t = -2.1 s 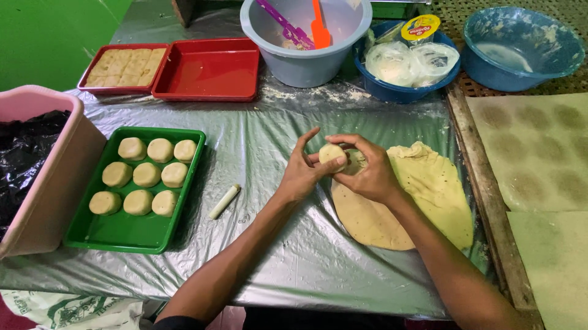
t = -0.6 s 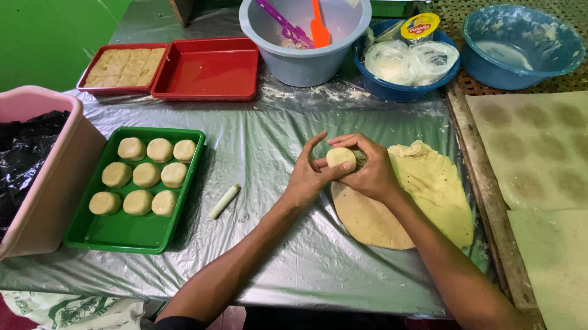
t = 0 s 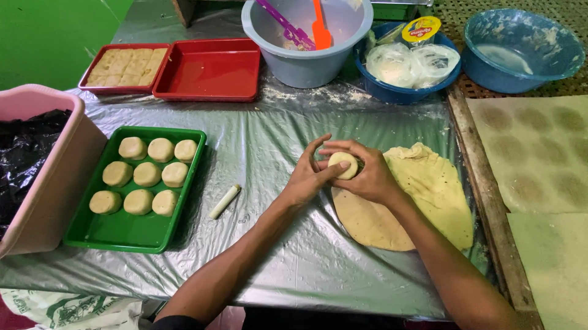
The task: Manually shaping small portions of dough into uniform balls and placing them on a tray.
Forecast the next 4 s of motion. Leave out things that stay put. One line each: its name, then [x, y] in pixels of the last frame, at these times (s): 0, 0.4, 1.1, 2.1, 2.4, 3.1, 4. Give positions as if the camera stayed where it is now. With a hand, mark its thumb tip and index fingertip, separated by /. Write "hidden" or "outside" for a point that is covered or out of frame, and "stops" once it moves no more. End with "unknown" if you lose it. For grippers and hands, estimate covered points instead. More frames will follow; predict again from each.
right hand: [326, 180]/[325, 148] [327, 176]/[327, 146] [331, 176]/[326, 148] [326, 188]/[323, 149] [329, 184]/[328, 147] [329, 189]/[327, 153] [327, 193]/[326, 160]

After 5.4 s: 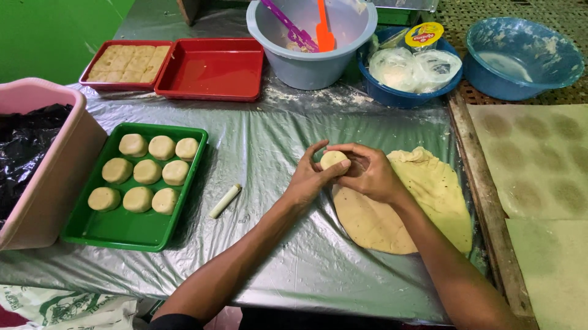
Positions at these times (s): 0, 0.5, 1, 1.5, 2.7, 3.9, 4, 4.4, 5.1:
round dough ball: [334, 162] [337, 164] [336, 163] [336, 163] [338, 163] [340, 164] [340, 165] [336, 164] [356, 137]
left hand: [345, 163]/[326, 143] [352, 171]/[330, 143] [346, 165]/[330, 146] [342, 162]/[327, 146] [345, 164]/[326, 143] [349, 167]/[330, 147] [349, 168]/[330, 148] [346, 162]/[329, 144] [353, 179]/[351, 165]
right hand: [334, 184]/[330, 151] [332, 187]/[331, 152] [332, 187]/[329, 150] [333, 186]/[332, 152] [333, 185]/[332, 154] [333, 187]/[334, 155] [333, 186]/[334, 154] [334, 187]/[332, 155] [350, 151]/[348, 119]

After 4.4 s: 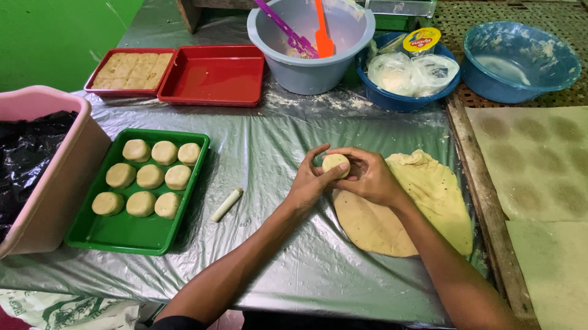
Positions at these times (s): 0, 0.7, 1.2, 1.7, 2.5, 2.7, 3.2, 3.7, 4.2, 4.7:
round dough ball: [335, 166] [355, 139] [145, 222] [84, 249] [89, 237] stops
left hand: [345, 164]/[328, 146] [352, 181]/[350, 167] [375, 183]/[368, 163] [375, 191]/[374, 173] [375, 196]/[372, 179] [366, 204]/[370, 199] [342, 186]/[346, 166] [331, 170]/[329, 157] [332, 161]/[328, 154] [342, 170]/[342, 157]
right hand: [333, 189]/[331, 158] [348, 153]/[346, 121] [168, 235]/[124, 221] [104, 245]/[67, 241] [120, 206]/[92, 197] [232, 174]/[211, 158] [364, 168]/[359, 163] [343, 177]/[342, 157] [335, 175]/[356, 177] [340, 158]/[359, 177]

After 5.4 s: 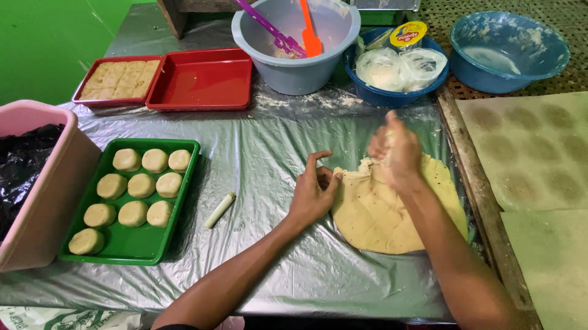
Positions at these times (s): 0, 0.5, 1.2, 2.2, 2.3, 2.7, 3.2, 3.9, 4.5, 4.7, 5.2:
lump of dough: [389, 147] [322, 161] [303, 167] [308, 171] [309, 170] [320, 176] [313, 176] [299, 166] [332, 177] [344, 183] [375, 168]
small scrap of dough: hidden hidden hidden [342, 176] [346, 172] [353, 157] [361, 141] hidden hidden hidden hidden
left hand: [339, 177]/[330, 155] [297, 147]/[318, 137] [316, 147]/[324, 175] [321, 159]/[323, 157] [321, 160]/[323, 156] [343, 167]/[339, 179] [315, 156]/[333, 147] [299, 140]/[308, 173] [298, 145]/[344, 153] [297, 155]/[347, 171] [305, 148]/[336, 141]
right hand: [391, 110]/[388, 137] [335, 159]/[324, 144] [327, 184]/[326, 169] [331, 189]/[337, 176] [334, 187]/[336, 168] [343, 168]/[342, 156] [362, 140]/[364, 123] [334, 167]/[335, 143] [313, 186]/[316, 153] [322, 173]/[320, 166] [363, 145]/[357, 180]

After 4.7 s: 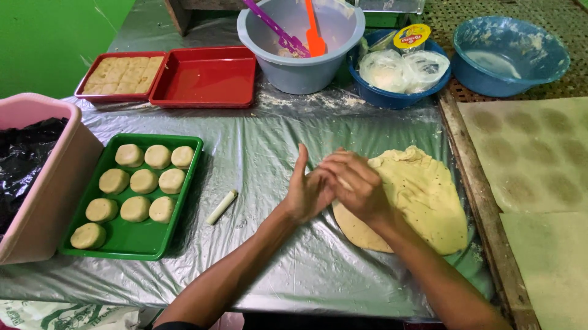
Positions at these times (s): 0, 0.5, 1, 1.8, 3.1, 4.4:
lump of dough: [345, 182] [376, 167] [320, 181] [319, 170] [325, 171] [307, 157]
left hand: [298, 153]/[348, 170] [306, 146]/[337, 140] [316, 151]/[339, 142] [306, 140]/[326, 159] [351, 169]/[349, 165] [323, 161]/[325, 136]
right hand: [323, 172]/[321, 164] [364, 144]/[358, 179] [314, 176]/[312, 145] [321, 177]/[321, 148] [326, 197]/[329, 130] [344, 161]/[341, 145]

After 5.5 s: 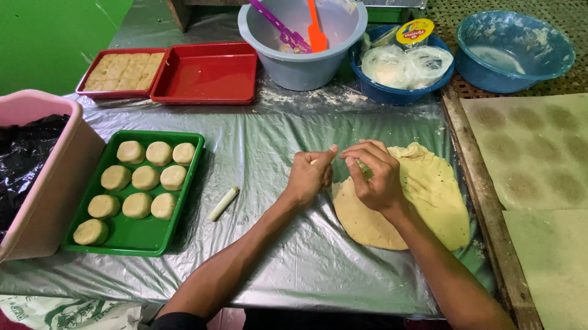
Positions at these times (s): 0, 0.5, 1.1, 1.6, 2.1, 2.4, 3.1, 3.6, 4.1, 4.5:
lump of dough: [313, 165] [342, 168] [367, 163] [320, 173] [310, 158] [312, 160] [313, 165] [312, 168] [346, 170] [372, 165]
left hand: [334, 147]/[328, 177] [312, 137]/[347, 143] [303, 139]/[334, 139] [321, 147]/[340, 146] [335, 149]/[327, 162] [333, 146]/[323, 171] [306, 142]/[324, 160] [330, 150]/[325, 177] [311, 138]/[348, 150] [306, 141]/[337, 143]
right hand: [348, 157]/[341, 158] [324, 178]/[328, 145] [348, 142]/[350, 170] [312, 188]/[314, 140] [336, 176]/[350, 118] [337, 166]/[347, 127] [352, 152]/[349, 137] [351, 155]/[342, 155] [324, 174]/[328, 145] [350, 143]/[364, 170]

